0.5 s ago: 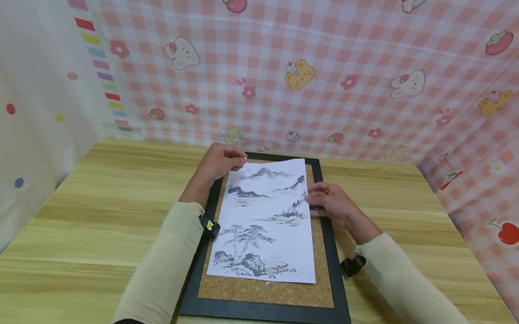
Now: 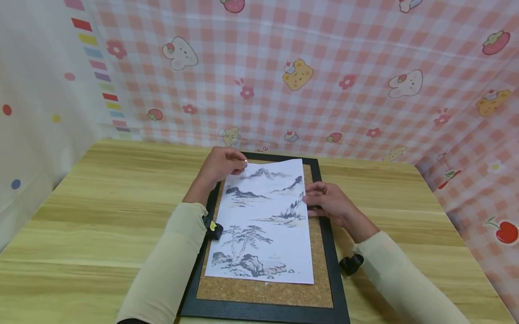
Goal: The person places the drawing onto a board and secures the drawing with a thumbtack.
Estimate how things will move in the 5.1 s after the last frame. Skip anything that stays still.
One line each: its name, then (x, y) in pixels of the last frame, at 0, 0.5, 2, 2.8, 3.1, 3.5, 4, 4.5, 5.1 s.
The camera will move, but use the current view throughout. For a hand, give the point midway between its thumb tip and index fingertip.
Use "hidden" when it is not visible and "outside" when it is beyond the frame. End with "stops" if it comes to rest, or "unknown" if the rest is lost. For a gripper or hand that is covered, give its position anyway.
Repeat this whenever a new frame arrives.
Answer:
small metal thumbtack: (246, 162) (250, 163) (257, 166) stops
left hand: (246, 162) (250, 163) (257, 165) stops

